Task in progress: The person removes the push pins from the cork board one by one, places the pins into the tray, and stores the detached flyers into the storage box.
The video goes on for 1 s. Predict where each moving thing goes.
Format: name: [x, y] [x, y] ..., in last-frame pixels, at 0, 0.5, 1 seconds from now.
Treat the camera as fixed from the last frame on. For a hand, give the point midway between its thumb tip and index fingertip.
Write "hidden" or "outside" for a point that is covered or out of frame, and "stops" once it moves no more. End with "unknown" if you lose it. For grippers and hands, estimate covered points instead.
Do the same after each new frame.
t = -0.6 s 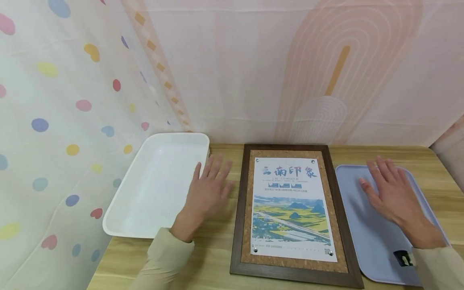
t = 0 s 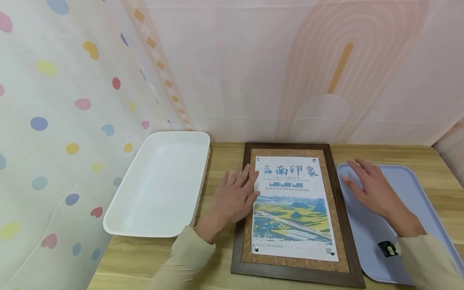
left hand: [247, 181] [259, 194] unknown
right hand: [334, 169] [321, 169] [314, 167]

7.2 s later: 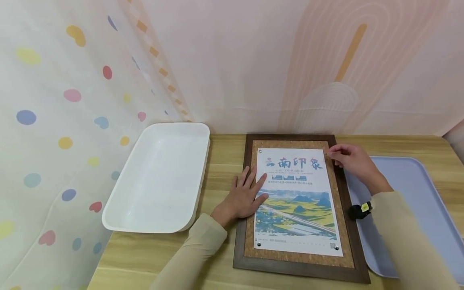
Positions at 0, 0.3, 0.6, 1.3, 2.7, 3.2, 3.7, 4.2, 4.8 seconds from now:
silver push pin: [326, 155] [334, 157] [344, 162] [361, 162] [358, 168] [357, 168] [357, 168] [357, 168] hidden
right hand: [316, 152] [323, 156] [331, 158] [349, 160] [346, 165] [346, 166] [346, 166] [346, 165] [332, 152]

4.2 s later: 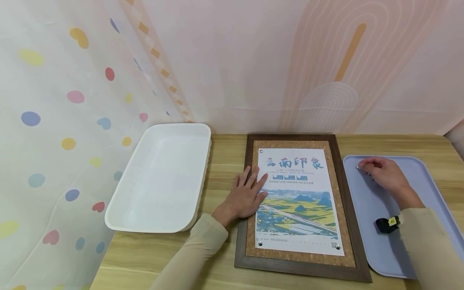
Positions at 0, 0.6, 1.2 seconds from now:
right hand: [347, 164] [333, 152] [298, 150]

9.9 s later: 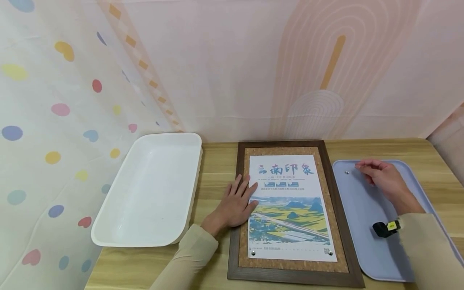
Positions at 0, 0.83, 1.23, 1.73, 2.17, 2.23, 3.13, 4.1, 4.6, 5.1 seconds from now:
right hand: [343, 166] [337, 169] [337, 169] [338, 169] [338, 169] [338, 169] [337, 168] [339, 173] [324, 202] [315, 228]

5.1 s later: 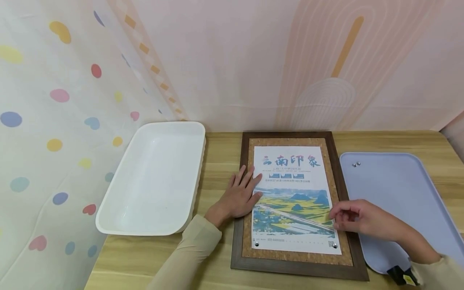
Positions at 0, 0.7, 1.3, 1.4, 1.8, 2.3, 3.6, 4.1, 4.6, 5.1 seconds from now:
silver push pin: [335, 246] [335, 246] [335, 246] [335, 246] [335, 245] [335, 246] hidden hidden [335, 241] [333, 237]
right hand: [320, 222] [319, 240] [320, 245] [320, 245] [320, 246] [321, 246] [323, 246] [325, 246] [319, 238] [319, 232]

